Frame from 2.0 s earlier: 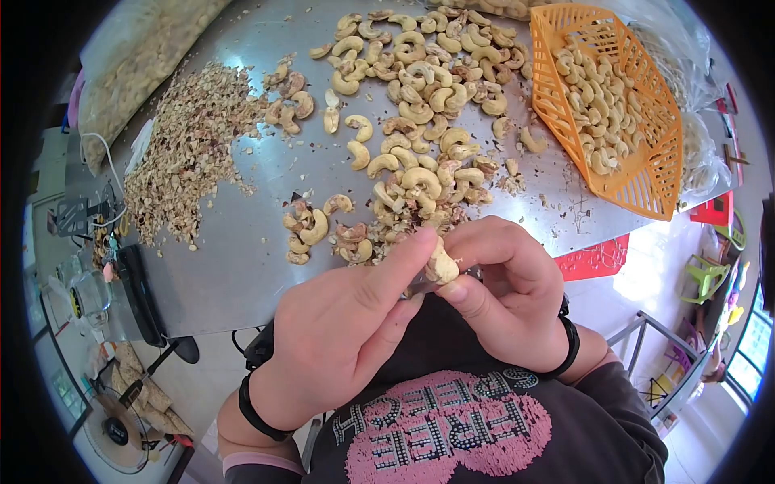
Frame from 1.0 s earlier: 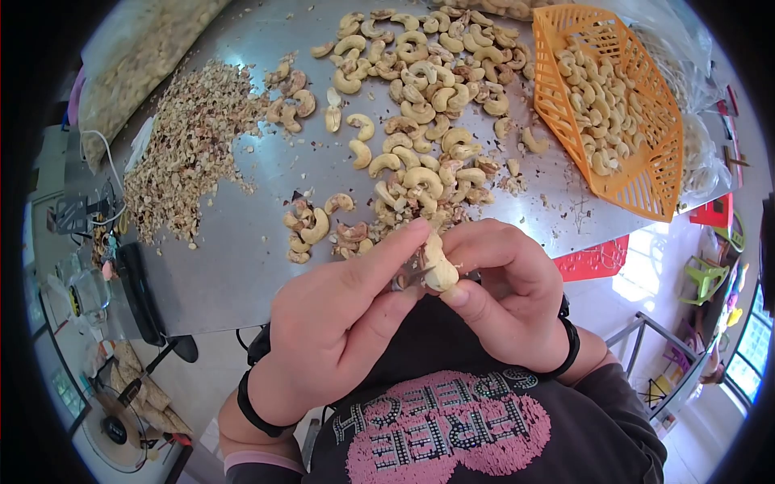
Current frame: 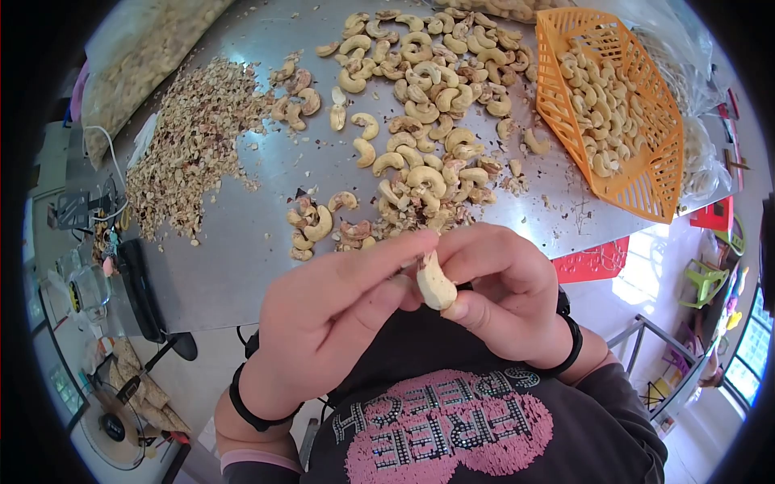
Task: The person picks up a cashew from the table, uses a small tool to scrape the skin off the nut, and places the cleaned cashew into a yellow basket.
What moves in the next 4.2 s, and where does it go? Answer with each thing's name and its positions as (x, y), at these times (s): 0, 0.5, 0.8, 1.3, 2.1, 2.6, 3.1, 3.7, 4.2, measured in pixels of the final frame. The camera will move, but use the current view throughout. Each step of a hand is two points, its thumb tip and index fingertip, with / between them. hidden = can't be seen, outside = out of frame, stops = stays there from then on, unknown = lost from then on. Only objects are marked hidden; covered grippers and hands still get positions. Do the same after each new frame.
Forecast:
small wooden-handled scraping knife: (404, 270) (400, 292) (406, 296) (417, 277) (417, 300) (419, 296) (410, 290) (398, 275) (409, 278)
cashew nut: (435, 282) (438, 276) (436, 278) (438, 286) (447, 264) (445, 275) (442, 269) (440, 268) (435, 272)
left hand: (401, 292)/(422, 232) (413, 312)/(421, 235) (401, 308)/(422, 237) (408, 293)/(426, 245) (418, 321)/(417, 222) (416, 303)/(438, 225) (413, 304)/(421, 222) (400, 288)/(419, 218) (402, 286)/(428, 221)
right hand: (443, 311)/(444, 282) (446, 304)/(438, 270) (445, 304)/(437, 270) (447, 307)/(437, 273) (465, 288)/(436, 262) (443, 301)/(435, 273) (455, 290)/(431, 269) (460, 282)/(427, 263) (452, 289)/(426, 270)

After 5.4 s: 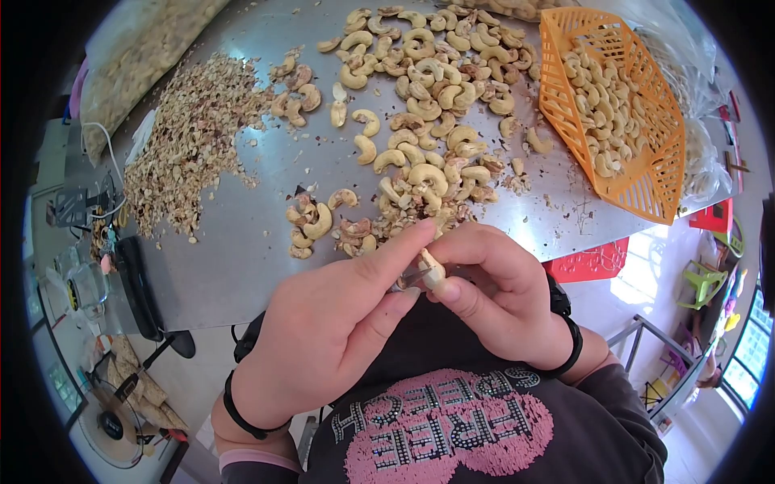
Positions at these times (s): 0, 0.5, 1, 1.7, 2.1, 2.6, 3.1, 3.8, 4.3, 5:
small wooden-handled scraping knife: (400, 283) (399, 270) (399, 278) (404, 265) (406, 257) (407, 267) (408, 276) (419, 277) (394, 263) (404, 273)
cashew nut: (432, 270) (435, 272) (435, 261) (437, 268) (448, 247) (455, 250) (444, 252) (446, 266) stops
left hand: (400, 295)/(421, 230) (389, 284)/(414, 227) (404, 291)/(414, 218) (391, 279)/(431, 228) (395, 277)/(416, 224) (403, 280)/(432, 229) (409, 292)/(409, 214) (413, 293)/(435, 231) (394, 275)/(428, 228) (407, 288)/(422, 221)
right hand: (436, 287)/(426, 261) (456, 284)/(420, 263) (461, 272)/(417, 245) (458, 276)/(427, 255) (469, 250)/(432, 228) (467, 260)/(439, 223) (453, 284)/(434, 220) (445, 309)/(445, 227) (443, 303)/(446, 223) (463, 291)/(436, 228)

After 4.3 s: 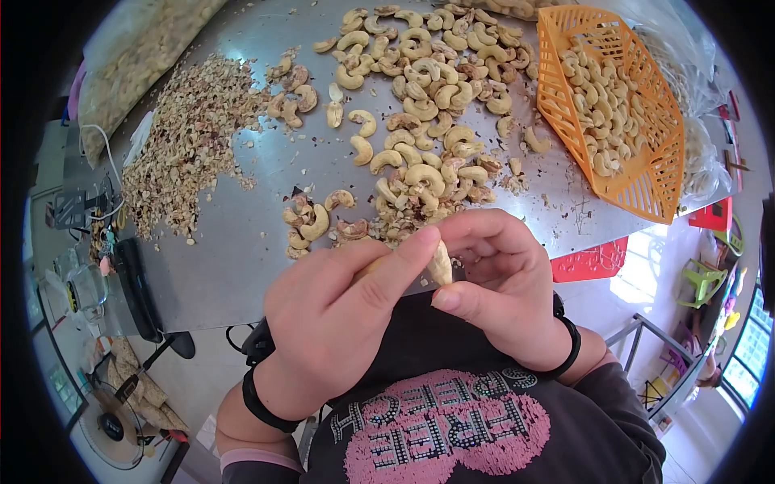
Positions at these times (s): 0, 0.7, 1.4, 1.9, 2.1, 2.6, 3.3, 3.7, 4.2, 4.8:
small wooden-handled scraping knife: (390, 265) (399, 275) (401, 294) (404, 289) (398, 294) (407, 296) (410, 271) (398, 280) (391, 275) (395, 285)
cashew nut: (440, 263) (438, 264) (444, 281) (443, 286) (441, 279) (440, 284) (432, 295) (431, 272) (436, 264) (431, 263)
left hand: (390, 277)/(424, 230) (402, 290)/(417, 222) (401, 308)/(429, 237) (399, 306)/(429, 251) (396, 310)/(416, 249) (405, 311)/(432, 239) (394, 297)/(412, 238) (392, 296)/(412, 228) (379, 290)/(407, 234) (391, 301)/(408, 232)
right hand: (439, 305)/(442, 224) (459, 293)/(432, 230) (471, 299)/(438, 252) (482, 284)/(446, 260) (472, 285)/(447, 257) (447, 323)/(433, 248) (444, 335)/(429, 256) (462, 279)/(430, 248) (474, 246)/(436, 250) (464, 256)/(426, 251)

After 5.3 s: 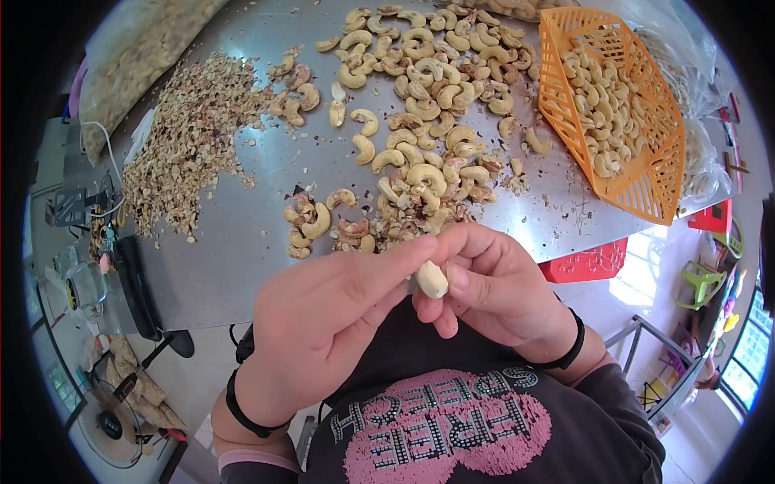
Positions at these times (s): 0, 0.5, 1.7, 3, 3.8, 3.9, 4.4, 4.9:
small wooden-handled scraping knife: (409, 280) (403, 291) (398, 270) (269, 222) (290, 254) (303, 260) (360, 294) (399, 296)
cashew nut: (432, 280) (434, 261) (425, 267) hidden hidden hidden hidden hidden
cashew nut: (318, 221) (318, 221) (318, 221) (318, 221) (338, 249) (353, 265) (422, 287) (448, 271)
left hand: (394, 296)/(432, 242) (399, 308)/(412, 229) (384, 280)/(411, 229) (290, 231)/(282, 195) (317, 265)/(319, 243) (325, 273)/(338, 257) (397, 303)/(402, 279) (392, 309)/(405, 264)
right hand: (463, 268)/(430, 261) (465, 255)/(442, 252) (453, 278)/(446, 255) (545, 235)/(557, 201) (479, 257)/(485, 232) (451, 277)/(453, 244) (437, 297)/(421, 258) (451, 288)/(452, 249)

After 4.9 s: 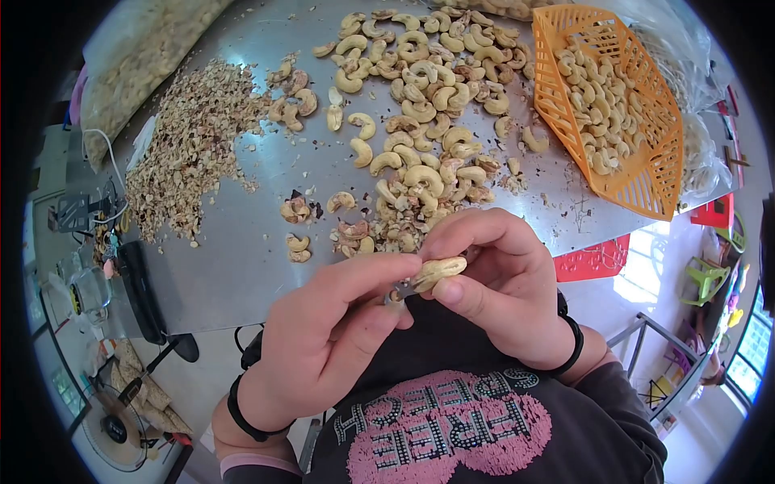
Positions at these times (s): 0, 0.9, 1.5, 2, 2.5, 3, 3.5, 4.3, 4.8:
small wooden-handled scraping knife: (395, 295) (403, 294) (405, 300) (407, 291) (402, 299) (413, 299) (403, 300) (413, 294) (409, 292)
left hand: (388, 308)/(401, 264) (388, 316)/(413, 264) (403, 319)/(418, 259) (393, 309)/(408, 257) (400, 319)/(408, 249) (398, 316)/(419, 264) (399, 322)/(410, 255) (400, 311)/(419, 261) (408, 308)/(427, 245)
right hand: (446, 287)/(446, 249) (452, 296)/(448, 251) (440, 304)/(445, 252) (440, 303)/(443, 255) (442, 302)/(435, 260) (439, 302)/(441, 268) (440, 301)/(439, 273) (443, 301)/(440, 276) (460, 273)/(439, 247)

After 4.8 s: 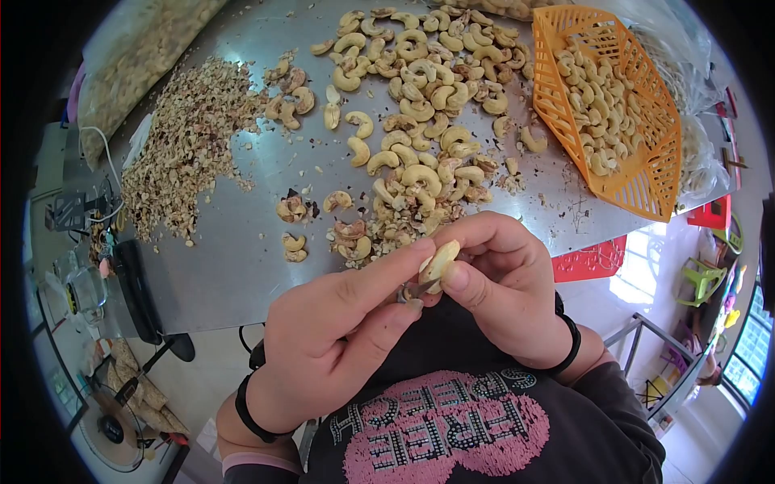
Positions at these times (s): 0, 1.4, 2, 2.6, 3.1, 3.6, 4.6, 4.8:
small wooden-handled scraping knife: (406, 293) (363, 271) (343, 266) (223, 251) (309, 181) (335, 182) (399, 282) (373, 268)
cashew nut: (440, 261) (421, 281) (413, 281) hidden hidden hidden hidden hidden
cashew nut: (360, 151) (360, 151) (360, 151) (360, 151) (360, 151) (378, 184) (449, 257) (437, 274)
left hand: (404, 309)/(424, 245) (383, 275)/(399, 263) (384, 296)/(377, 250) (255, 255)/(258, 224) (329, 176)/(330, 140) (362, 199)/(342, 174) (421, 302)/(434, 221) (417, 292)/(424, 231)
right hand: (458, 273)/(436, 247) (441, 297)/(438, 272) (435, 306)/(435, 268) (658, 166)/(678, 152) (581, 222)/(593, 205) (543, 229)/(547, 208) (454, 291)/(457, 249) (439, 293)/(445, 263)

